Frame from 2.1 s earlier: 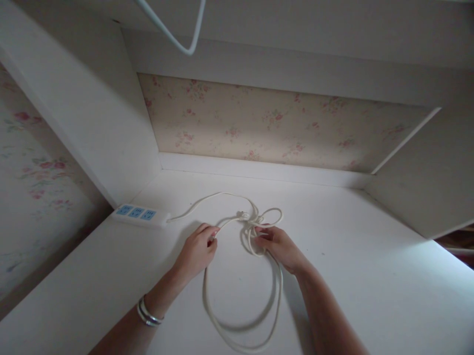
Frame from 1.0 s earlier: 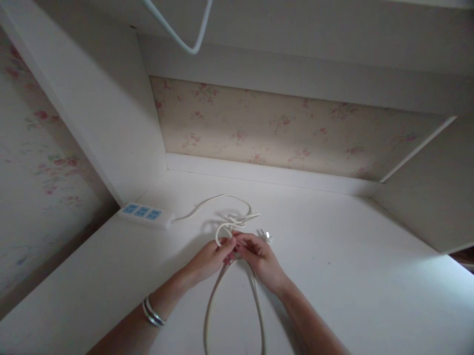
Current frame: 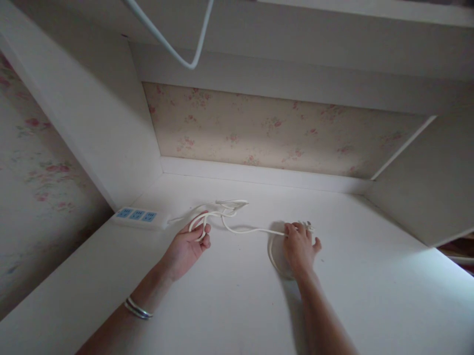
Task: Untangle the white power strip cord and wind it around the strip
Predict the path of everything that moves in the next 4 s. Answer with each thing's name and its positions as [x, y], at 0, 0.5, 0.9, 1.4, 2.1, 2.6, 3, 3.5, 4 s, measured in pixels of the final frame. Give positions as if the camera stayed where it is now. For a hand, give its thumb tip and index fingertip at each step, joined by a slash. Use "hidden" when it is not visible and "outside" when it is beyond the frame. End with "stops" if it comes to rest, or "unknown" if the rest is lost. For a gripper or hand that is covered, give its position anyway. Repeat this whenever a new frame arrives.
left hand: [206, 229]/[208, 214] [203, 237]/[212, 219] [215, 229]/[214, 236] [228, 240]/[228, 237] [210, 225]/[211, 223] [222, 239]/[225, 239] [210, 226]/[213, 228] [194, 218]/[193, 218] [204, 223]/[206, 226]
right hand: [289, 231]/[284, 227] [226, 255]/[226, 257] [239, 241]/[236, 239] [235, 245]/[234, 247] [240, 243]/[240, 254] [231, 245]/[230, 258] [227, 250]/[225, 263] [228, 284]/[221, 270] [266, 235]/[265, 234]

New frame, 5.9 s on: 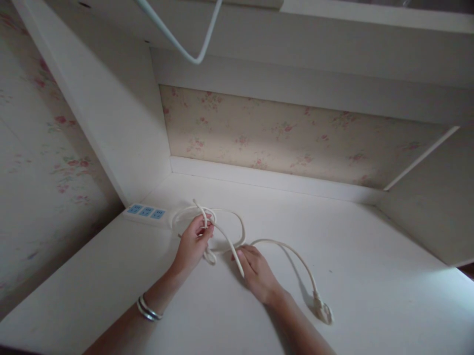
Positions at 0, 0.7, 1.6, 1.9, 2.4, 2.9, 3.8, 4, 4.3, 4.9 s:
left hand: [214, 225]/[210, 217] [234, 248]/[241, 241] [223, 236]/[226, 234] [215, 228]/[216, 223] [222, 235]/[226, 233] [204, 220]/[205, 219] [212, 228]/[215, 219] [219, 234]/[218, 228] [224, 240]/[224, 236] [231, 257]/[230, 258]

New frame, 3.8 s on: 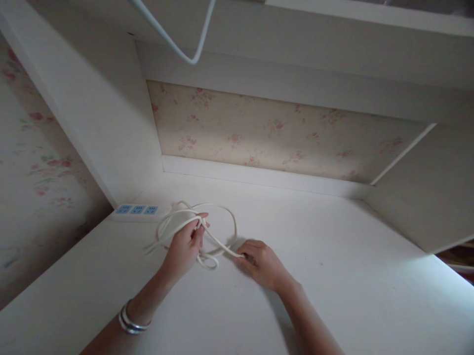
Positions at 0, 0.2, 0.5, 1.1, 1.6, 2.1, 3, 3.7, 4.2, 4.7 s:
left hand: [205, 227]/[208, 218] [212, 232]/[211, 227] [217, 239]/[217, 235] [224, 255]/[223, 256] [228, 259]/[226, 257] [233, 279]/[226, 276] [207, 256]/[213, 260] [212, 232]/[215, 230] [281, 276]/[288, 276] [268, 255]/[269, 246]
right hand: [237, 256]/[236, 257] [237, 248]/[241, 249] [241, 254]/[242, 244] [227, 257]/[236, 249] [229, 260]/[226, 236] [227, 269]/[227, 255] [307, 222]/[311, 216] unknown

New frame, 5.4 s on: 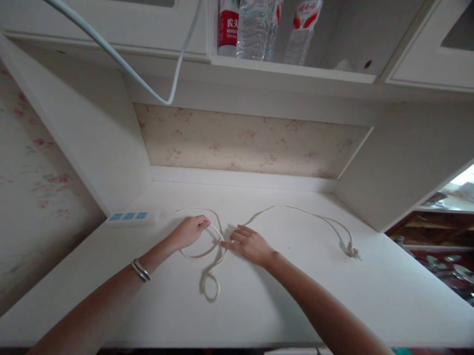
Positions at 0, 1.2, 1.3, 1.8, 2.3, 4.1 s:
white power strip with cord: [130, 217] [129, 218] [130, 218] [128, 222] [106, 224] [197, 235]
left hand: [208, 220]/[208, 226] [221, 220]/[219, 213] [211, 214]/[211, 206] [139, 231]/[141, 219] unknown
right hand: [234, 247]/[221, 243] [310, 236]/[287, 217] [312, 240]/[287, 220] [246, 252]/[243, 232] [291, 230]/[289, 215] [218, 231]/[219, 246]

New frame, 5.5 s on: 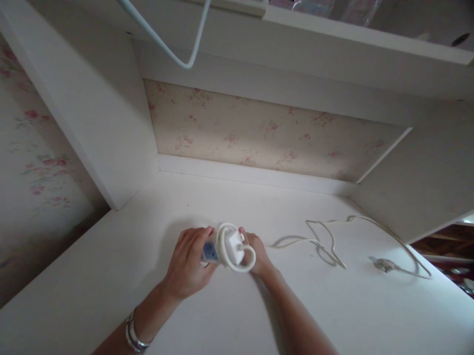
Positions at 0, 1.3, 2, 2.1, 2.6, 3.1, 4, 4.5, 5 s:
white power strip with cord: [218, 248] [234, 285] [216, 245] [212, 237] [214, 241] [223, 251] [232, 292] [230, 274] [224, 254]
left hand: [214, 251]/[212, 228] [227, 291]/[242, 272] [215, 250]/[217, 226] [214, 245]/[213, 220] [216, 251]/[217, 226] [222, 268]/[229, 239] [227, 314]/[241, 281] [226, 289]/[231, 255] [220, 263]/[228, 243]
right hand: [240, 230]/[240, 250] [246, 235]/[254, 259] unknown

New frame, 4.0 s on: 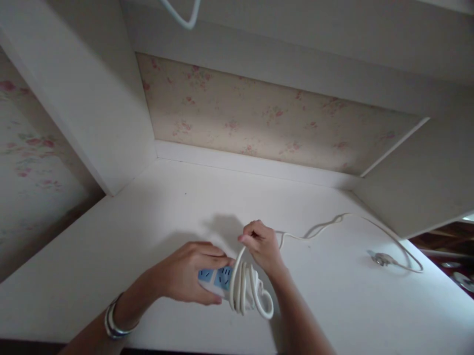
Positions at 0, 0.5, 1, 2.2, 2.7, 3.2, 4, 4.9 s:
white power strip with cord: [227, 281] [226, 263] [221, 243] [210, 224] [219, 233] [234, 279] [228, 258] [223, 240]
left hand: [221, 301]/[237, 270] [221, 278]/[227, 245] [216, 252]/[225, 233] [209, 233]/[207, 211] [214, 245]/[218, 222] [223, 294]/[238, 267] [223, 280]/[232, 242] [220, 253]/[224, 227]
right hand: [238, 234]/[245, 241] [237, 218]/[239, 237] [223, 237]/[220, 237] [228, 235]/[233, 243] [232, 243]/[243, 243] [242, 235]/[243, 255] [236, 229]/[230, 249] [235, 241]/[247, 256]

